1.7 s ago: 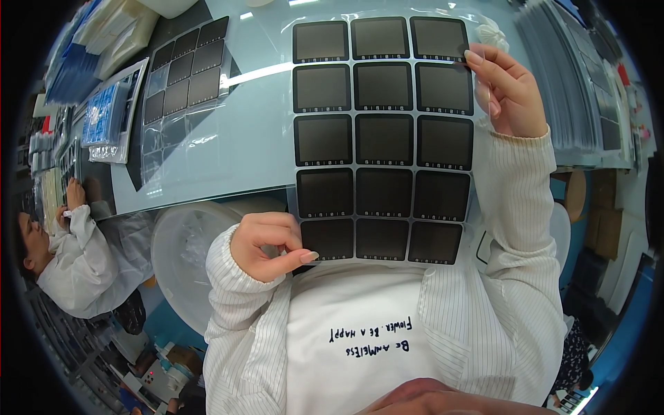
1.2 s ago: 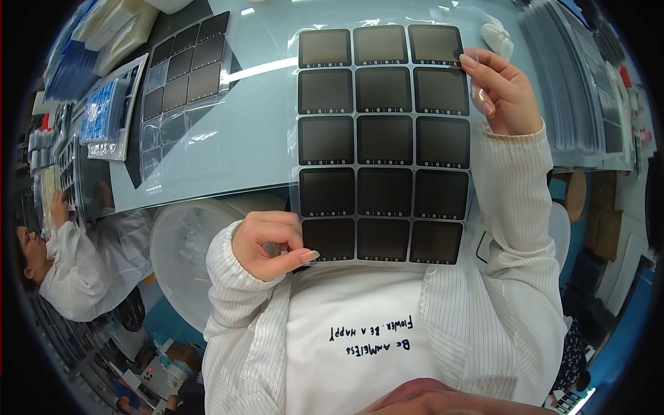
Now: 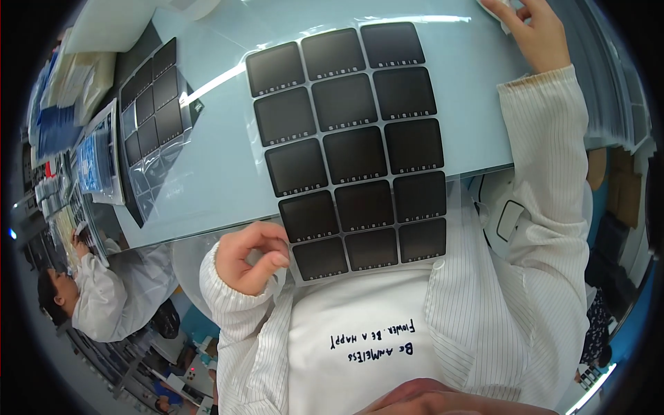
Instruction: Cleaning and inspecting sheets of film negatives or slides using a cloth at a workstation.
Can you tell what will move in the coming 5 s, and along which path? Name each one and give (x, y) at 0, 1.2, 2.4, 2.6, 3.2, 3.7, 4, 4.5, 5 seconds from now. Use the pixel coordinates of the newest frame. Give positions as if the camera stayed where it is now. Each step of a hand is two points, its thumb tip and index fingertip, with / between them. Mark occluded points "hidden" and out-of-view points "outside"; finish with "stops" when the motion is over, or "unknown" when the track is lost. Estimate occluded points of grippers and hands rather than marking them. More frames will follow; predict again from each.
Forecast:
clear sheet of dark film panels: (354, 154) (350, 151) (349, 157) (349, 156) (350, 153) (348, 158) (351, 167) (343, 172) (368, 154)
crumpled white cloth: (500, 12) (343, 88) outside stops
single dark film panel: (343, 102) (325, 113) (334, 103) (335, 104) (338, 102) (333, 112) (337, 122) (294, 129) (299, 125)
left hand: (290, 262)/(286, 245) (277, 208)/(276, 230) (273, 211)/(273, 234) (274, 213)/(273, 234) (275, 211)/(274, 233) (281, 221)/(277, 239) (293, 226)/(265, 227) (312, 125)/(296, 137) (286, 125)/(277, 140)
right hand: (498, 6)/outside (356, 108)/(357, 81) (400, 104)/(382, 88) (413, 104)/(392, 87) (432, 79)/(426, 61) (444, 184)/(431, 185) (392, 144)/(387, 111) (345, 151)/(326, 119) (412, 119)/(399, 85)

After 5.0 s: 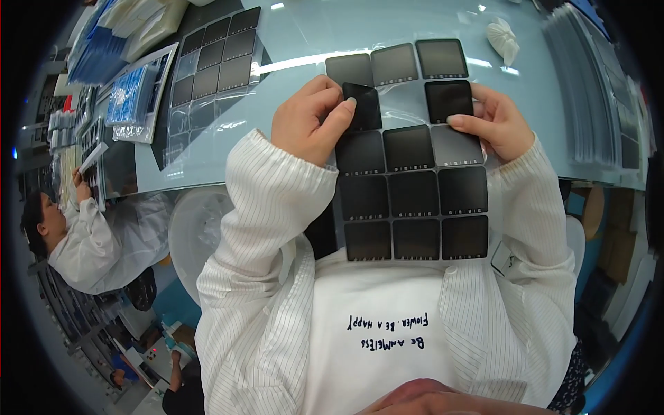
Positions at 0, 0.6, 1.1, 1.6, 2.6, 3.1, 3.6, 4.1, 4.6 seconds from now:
clear sheet of dark film panels: (408, 150) (403, 120) (397, 117) stops
single dark film panel: (362, 106) (272, 203) hidden hidden hidden hidden hidden hidden hidden
single dark film panel: (182, 91) (182, 91) (182, 91) (182, 91) (216, 112) (234, 110) outside (398, 76) (390, 76)
partly filled clear sheet of film panels: (209, 83) (209, 83) (209, 83) (214, 79) (251, 184) (259, 182) (226, 88) (208, 66) (208, 69)
left hand: (355, 101)/(337, 115) (253, 208)/(254, 222) (206, 178)/(219, 180) (186, 107)/(166, 109) (220, 149)/(214, 153) (218, 152)/(227, 136) (177, 121)/(183, 98) (187, 91)/(150, 85) (171, 97)/(153, 92)
right hand: (453, 124)/(444, 99) (447, 90)/(451, 61) (515, 102)/(521, 76) (499, 99)/(498, 58) (230, 140)/(195, 90) (269, 136)/(235, 99) (300, 56)/outside (415, 96)/(398, 51) (410, 93)/(401, 67)

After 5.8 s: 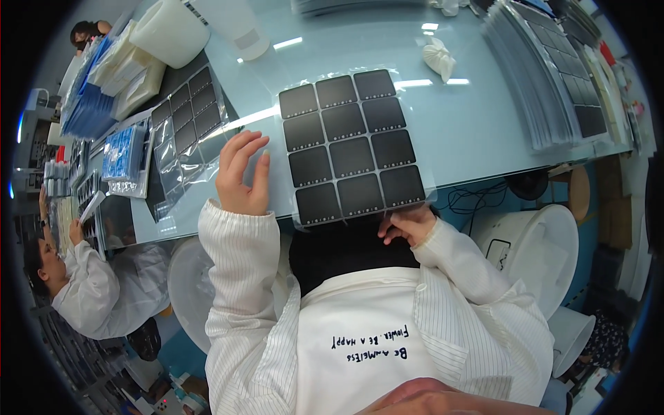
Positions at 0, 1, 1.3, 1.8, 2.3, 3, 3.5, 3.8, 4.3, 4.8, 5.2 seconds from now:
clear sheet of dark film panels: (352, 155) (574, 69) (561, 63) stops
clear sheet of dark film panels: hidden outside outside outside outside (330, 161) (359, 188) (384, 198) (392, 204) (372, 211) (371, 212)
left hand: (264, 155)/(265, 141) (291, 148)/(294, 138) (291, 148)/(294, 138) (286, 142)/(287, 139) (282, 136)/(283, 129) (256, 163)/(263, 144) (282, 197)/(252, 155) (312, 211)/(246, 152) (322, 221)/(255, 158) (301, 226)/(236, 167) (295, 223)/(228, 167)
right hand: (391, 216)/(381, 208) (606, 125)/(607, 139) (610, 116)/(611, 124) outside outside (448, 170)/(451, 178) (466, 164)/(464, 173) (488, 165)/(483, 168) (492, 169)/(491, 171) (481, 177)/(482, 185) (477, 181)/(479, 186)

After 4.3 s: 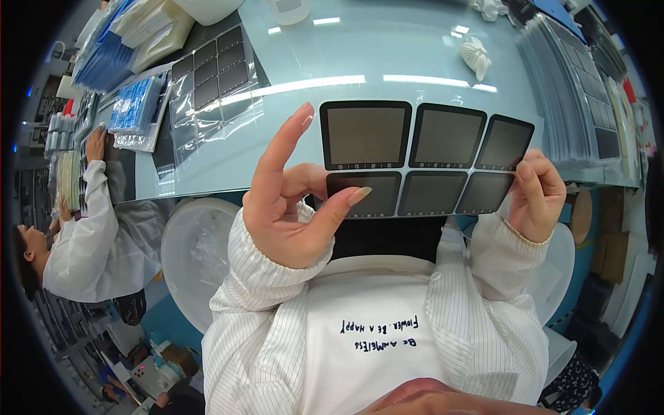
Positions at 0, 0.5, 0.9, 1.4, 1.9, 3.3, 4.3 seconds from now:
clear sheet of dark film panels: (433, 182) (412, 186) (410, 187) (387, 184) (374, 183) (415, 159) (462, 162)
left hand: (354, 191)/(296, 111) (330, 193)/(271, 119) (324, 190)/(261, 118) (305, 185)/(239, 114) (288, 180)/(225, 115) (320, 202)/(304, 217) (374, 220)/(369, 218)
right hand: (520, 168)/(519, 171) (512, 173)/(511, 182) (509, 176)/(509, 182) (493, 180)/(495, 184) (488, 186)/(492, 186) (540, 144)/(536, 124) (556, 143)/(550, 125)

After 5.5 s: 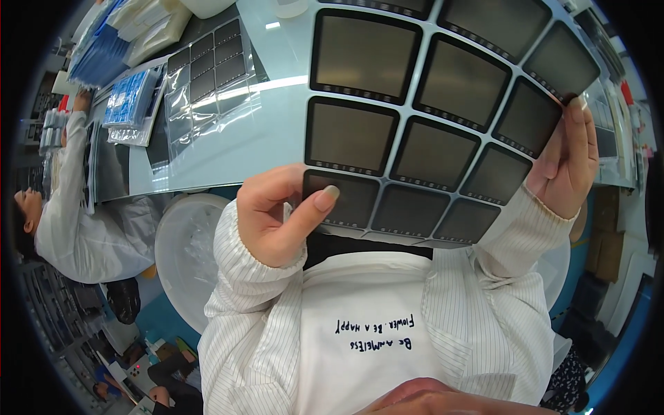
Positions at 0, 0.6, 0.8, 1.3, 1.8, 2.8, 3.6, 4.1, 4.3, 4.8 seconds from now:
clear sheet of dark film panels: (438, 145) (393, 140) (389, 139) (379, 133) (378, 129) (441, 80) (504, 71) (483, 78) (452, 70) (407, 87)
left hand: (333, 197)/(331, 203) (282, 184)/(280, 195) (278, 182)/(281, 190) (267, 180)/(271, 184) (265, 182)/(275, 171) (304, 184)/(301, 201) (343, 190)/(352, 197) (319, 174)/(331, 180) (287, 168)/(302, 162) (279, 160)/(292, 183)
right hand: (582, 115)/(573, 89) (561, 98)/(547, 65) (555, 98)/(543, 63) (556, 93)/(543, 57) (555, 89)/(542, 50) (598, 55)/(582, 29) unknown

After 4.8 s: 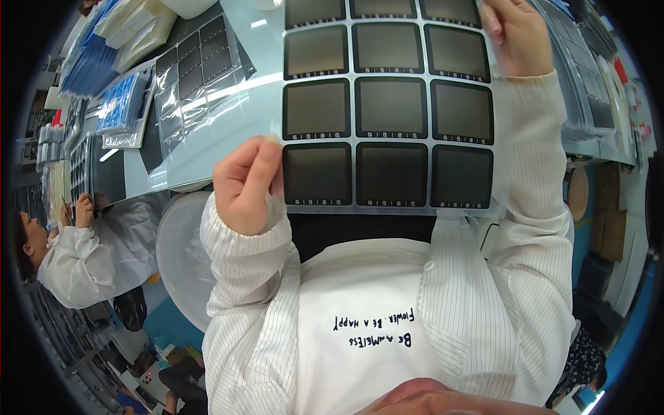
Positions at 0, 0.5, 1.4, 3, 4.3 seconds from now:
clear sheet of dark film panels: (388, 57) (388, 81) (406, 82) (401, 83) (367, 88)
left hand: (265, 147)/(281, 170) (288, 155)/(295, 194) (303, 164)/(310, 205) (296, 161)/(301, 201) (256, 165)/(263, 199)
right hand: outside (460, 11)/(446, 9) (482, 11)/(468, 6) (489, 21)/(469, 17) (447, 12)/(439, 15)

